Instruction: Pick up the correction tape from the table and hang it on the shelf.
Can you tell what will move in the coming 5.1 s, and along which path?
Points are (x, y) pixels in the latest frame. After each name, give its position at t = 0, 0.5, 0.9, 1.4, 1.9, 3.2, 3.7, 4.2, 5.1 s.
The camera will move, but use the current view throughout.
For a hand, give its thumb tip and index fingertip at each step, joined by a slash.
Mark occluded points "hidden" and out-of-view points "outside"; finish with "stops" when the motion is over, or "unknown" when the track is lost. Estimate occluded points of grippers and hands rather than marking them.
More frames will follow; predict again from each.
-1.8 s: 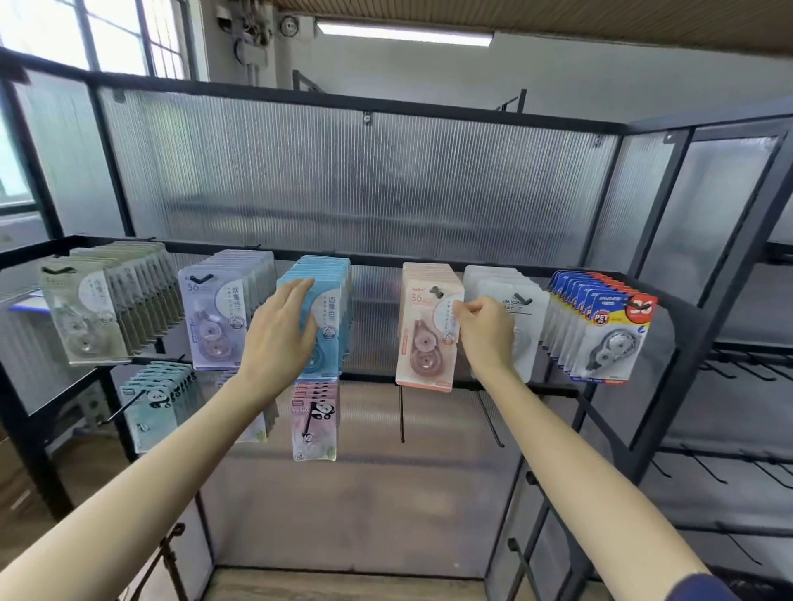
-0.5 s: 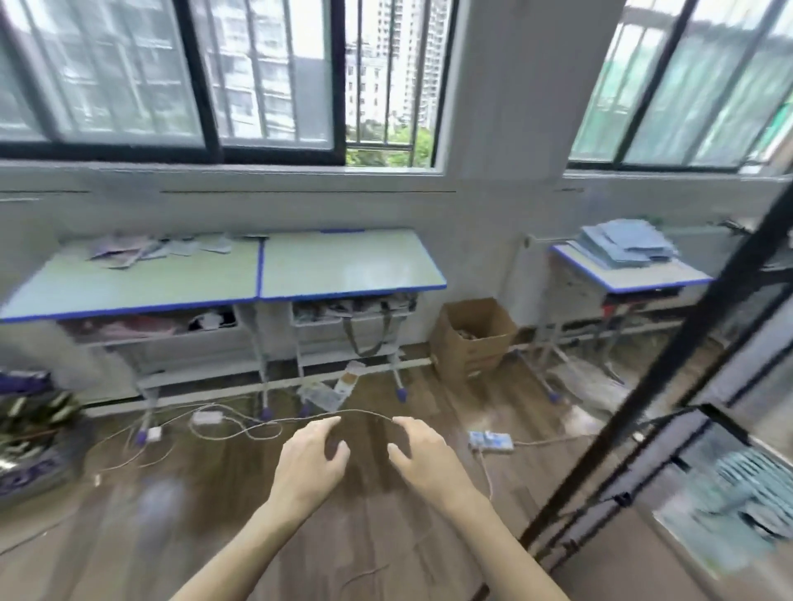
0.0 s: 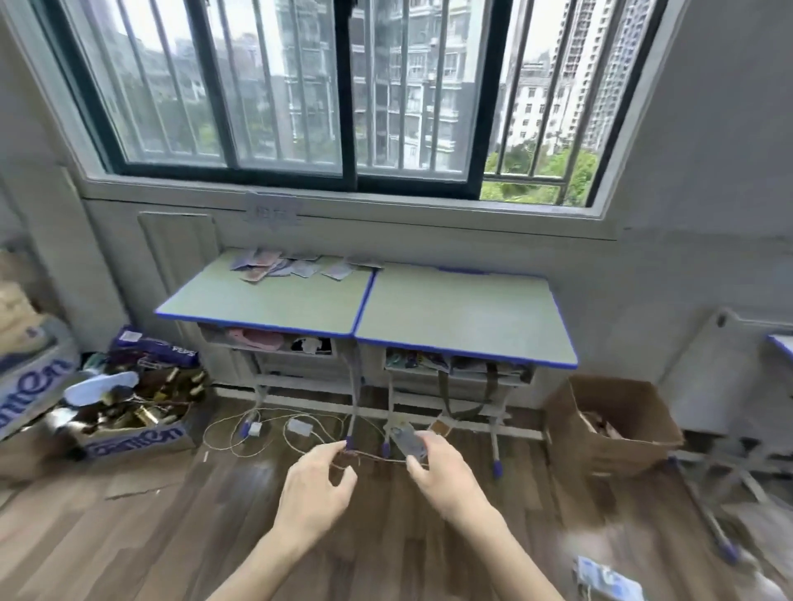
olive-green correction tape pack: (365, 264) (365, 264) (365, 264) (365, 264) (365, 264) (270, 282) (276, 284) (253, 281) (231, 281)
white correction tape pack: (337, 270) (337, 270) (337, 270) (337, 270) (337, 270) (359, 297) (323, 260) (267, 265) (246, 266)
olive-green correction tape pack: (305, 257) (305, 257) (305, 257) (305, 257) (305, 257) (305, 257) (305, 257) (305, 257) (295, 244)
left hand: (349, 470)/(345, 443) (323, 391)/(318, 374) (297, 314)/(290, 304) (304, 285)/(301, 282) (311, 259)/(306, 260) (265, 260)/(266, 253) (271, 247)/(271, 256) (261, 253)/(259, 252) (237, 247)/(238, 259)
right hand: (406, 453)/(411, 430) (364, 377)/(365, 362) (332, 310)/(337, 303) (339, 285)/(344, 281) (374, 264)/(372, 267) (348, 282)/(362, 295) (310, 246)/(322, 257) (290, 251)/(293, 258) (300, 242)/(307, 247)

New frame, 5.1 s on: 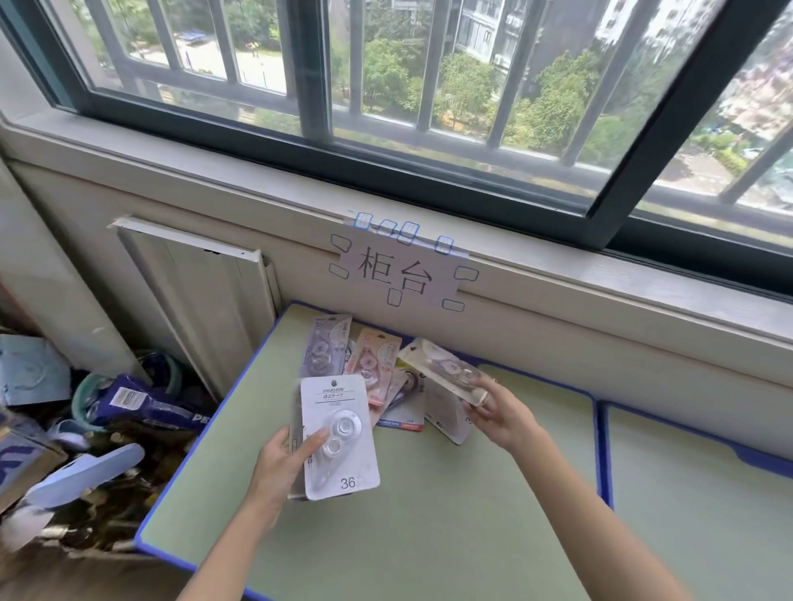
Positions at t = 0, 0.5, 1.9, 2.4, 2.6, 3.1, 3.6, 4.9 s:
olive-green correction tape pack: (297, 436) (324, 413) (278, 414) (437, 439) (537, 494) outside hidden hidden
white correction tape pack: (338, 436) (357, 428) (295, 471) (453, 531) outside outside hidden hidden
olive-green correction tape pack: (442, 371) (404, 401) (329, 421) (512, 500) outside outside hidden hidden
white correction tape pack: (447, 413) (447, 413) (472, 426) (638, 531) outside hidden hidden hidden
left hand: (330, 434)/(322, 432) (363, 421)/(356, 418) (310, 432)/(311, 420) (511, 528)/(487, 477) outside/(619, 578) outside unknown
right hand: (463, 383)/(471, 383) (408, 434)/(430, 403) (473, 449)/(500, 435) (647, 565)/(640, 563) outside unknown

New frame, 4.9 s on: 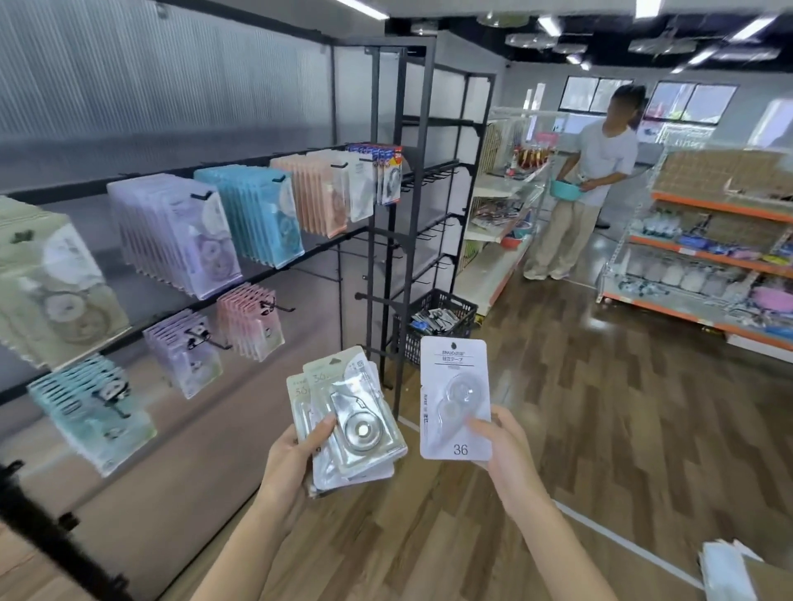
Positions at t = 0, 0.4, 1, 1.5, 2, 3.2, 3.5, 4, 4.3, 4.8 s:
olive-green correction tape pack: (301, 413) (329, 303) (342, 256) (356, 252) (356, 255) (226, 370) (85, 474) (30, 540) (59, 494) (199, 356)
white correction tape pack: (325, 466) (352, 339) (364, 281) (379, 272) (381, 276) (266, 367) (172, 448) (137, 493) (162, 459) (257, 353)
olive-green correction tape pack: (354, 413) (370, 300) (374, 252) (381, 246) (377, 249) (280, 301) (132, 296) (71, 302) (69, 298) (60, 281)
white correction tape pack: (455, 398) (433, 279) (417, 205) (401, 179) (375, 185) (374, 178) stops
left hand: (336, 424)/(338, 417) (363, 306)/(354, 311) (376, 254)/(357, 264) (383, 247)/(366, 255) (382, 248)/(363, 257) (263, 353)/(243, 362) (159, 443)/(138, 451) (121, 496)/(97, 497) (158, 447)/(125, 463) (249, 348)/(231, 353)
right hand: (467, 422)/(468, 416) (444, 305)/(444, 301) (422, 223)/(419, 221) (400, 188)/(401, 191) (376, 196)/(380, 204) (288, 289)/(294, 283) (163, 276)/(172, 274) (102, 282)/(114, 282) (116, 294)/(139, 298) (256, 319)/(257, 321)

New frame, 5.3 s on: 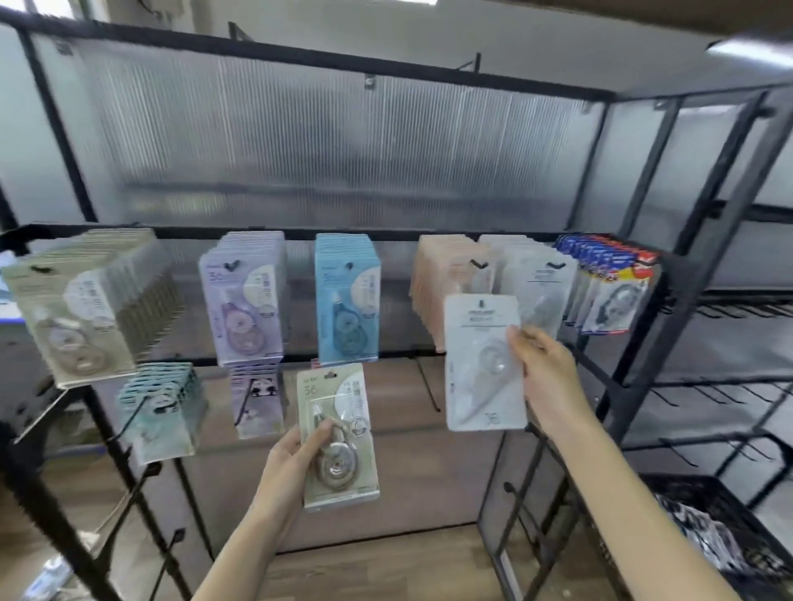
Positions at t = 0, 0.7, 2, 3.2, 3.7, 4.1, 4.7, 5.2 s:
olive-green correction tape pack: (337, 436) (400, 418) (70, 390) (64, 328) (66, 324) (66, 324) hidden hidden
white correction tape pack: (483, 362) (545, 312) hidden hidden hidden hidden hidden hidden
left hand: (342, 422)/(341, 427) (403, 410)/(407, 401) outside outside outside outside unknown
right hand: (507, 331)/(503, 335) (572, 289)/(568, 294) (70, 342)/(68, 365) (77, 330)/(108, 330) outside outside unknown

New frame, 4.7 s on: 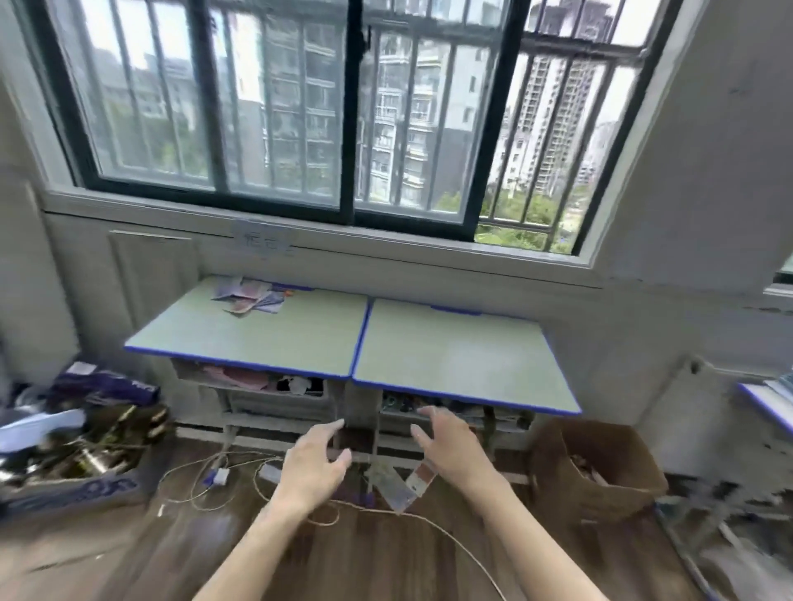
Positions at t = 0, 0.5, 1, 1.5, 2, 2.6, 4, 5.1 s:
pink correction tape pack: (252, 289) (252, 289) (252, 289) (252, 289) (253, 287) (258, 276) (215, 270) (205, 275)
pink correction tape pack: (242, 305) (242, 305) (242, 305) (242, 305) (242, 305) (242, 305) (227, 278) (217, 282)
blue and red correction tape pack: (273, 300) (273, 300) (273, 300) (273, 300) (273, 300) (273, 300) (273, 300) (237, 259)
left hand: (347, 451)/(342, 419) (276, 392)/(270, 373) (266, 327)/(257, 318) (236, 290)/(232, 284) (219, 282)/(219, 278) (240, 268)/(238, 272) (227, 262)/(227, 273) (218, 271)/(216, 278)
right hand: (411, 423)/(417, 404) (321, 364)/(325, 362) (296, 313)/(298, 310) (266, 291)/(271, 294) (256, 280)/(268, 287) (265, 271)/(265, 269) (239, 263)/(245, 263) (245, 268)/(242, 264)

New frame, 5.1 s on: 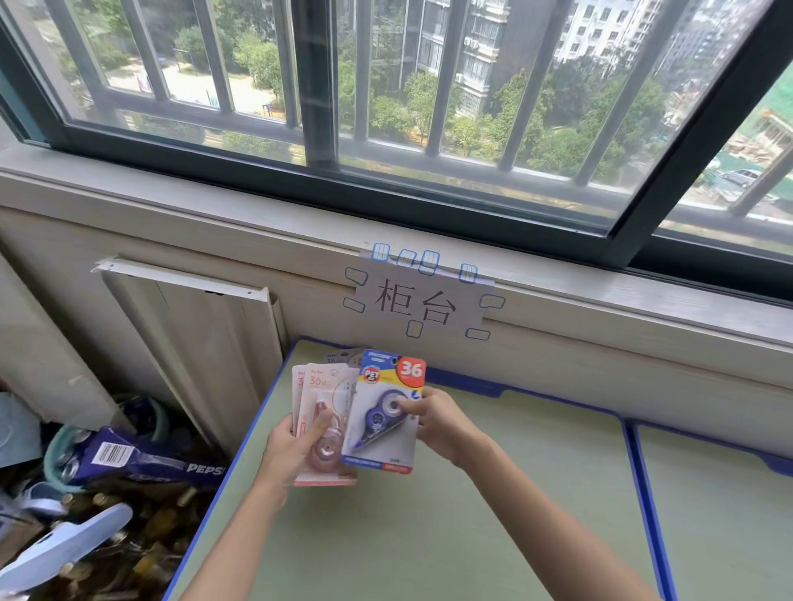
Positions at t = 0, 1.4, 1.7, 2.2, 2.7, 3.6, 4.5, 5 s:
pink correction tape pack: (299, 403) (247, 405) (277, 392) (245, 394) (265, 384) outside hidden hidden
pink correction tape pack: (327, 424) (262, 400) (288, 391) (257, 395) (275, 387) outside hidden hidden
blue and red correction tape pack: (384, 411) (301, 414) (306, 403) (269, 403) (285, 396) outside hidden hidden
purple correction tape pack: (343, 357) (363, 385) (350, 400) (309, 403) (323, 404) outside hidden hidden
blue and red correction tape pack: (396, 437) (396, 437) (396, 437) (380, 409) (400, 400) outside hidden hidden
left hand: (332, 413)/(325, 415) (303, 424)/(290, 414) (330, 404)/(322, 392) (301, 417)/(294, 393) (317, 415)/(312, 391) outside unknown
right hand: (393, 409)/(387, 401) (376, 396)/(385, 381) (359, 407)/(375, 392) (395, 404)/(426, 391) (411, 427)/(432, 412) outside unknown

